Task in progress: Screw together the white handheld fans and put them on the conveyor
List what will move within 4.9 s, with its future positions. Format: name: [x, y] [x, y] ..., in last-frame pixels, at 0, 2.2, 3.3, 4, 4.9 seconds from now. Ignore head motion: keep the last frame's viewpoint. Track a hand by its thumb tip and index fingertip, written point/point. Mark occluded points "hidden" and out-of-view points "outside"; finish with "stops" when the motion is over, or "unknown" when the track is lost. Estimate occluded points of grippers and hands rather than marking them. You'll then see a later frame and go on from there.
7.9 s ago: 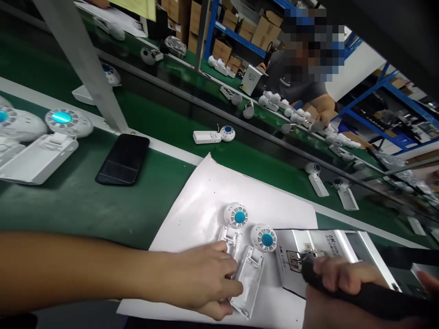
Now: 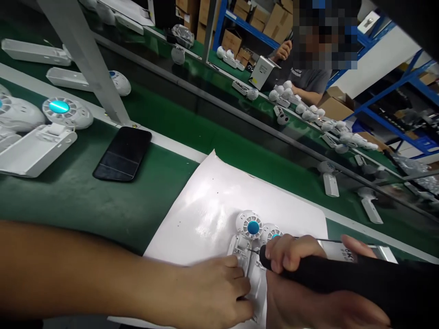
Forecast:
black electric screwdriver: [350, 277] outside hidden [387, 310] [374, 320]
white handheld fan with blue hub: [243, 249] outside stops
white handheld fan with blue hub: [266, 251] [276, 263] [269, 264] [267, 266] [247, 186]
left hand: [242, 316]/[237, 311] outside/[252, 310] outside/[247, 320] outside/[248, 319] unknown
right hand: outside/[359, 247] outside unknown

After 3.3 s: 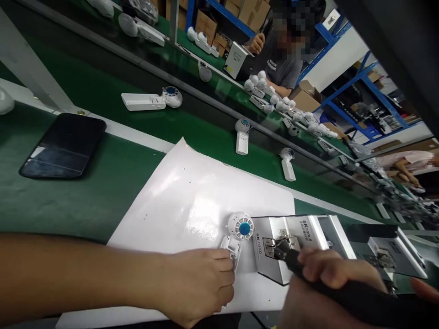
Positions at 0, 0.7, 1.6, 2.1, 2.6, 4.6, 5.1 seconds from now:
black electric screwdriver: hidden [322, 264] [309, 274] hidden hidden hidden hidden
white handheld fan with blue hub: [234, 245] [233, 247] [216, 174] [210, 149] [224, 133] [130, 105] [130, 105]
white handheld fan with blue hub: [287, 164] [287, 164] [287, 164] [287, 164] [287, 164] [227, 258] [227, 258]

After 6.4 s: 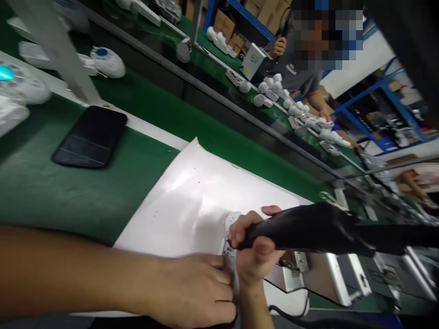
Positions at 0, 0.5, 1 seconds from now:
black electric screwdriver: [302, 230] [349, 314] [338, 296]
right hand: [268, 244]/[267, 216] outside/[329, 279] outside/[344, 262]

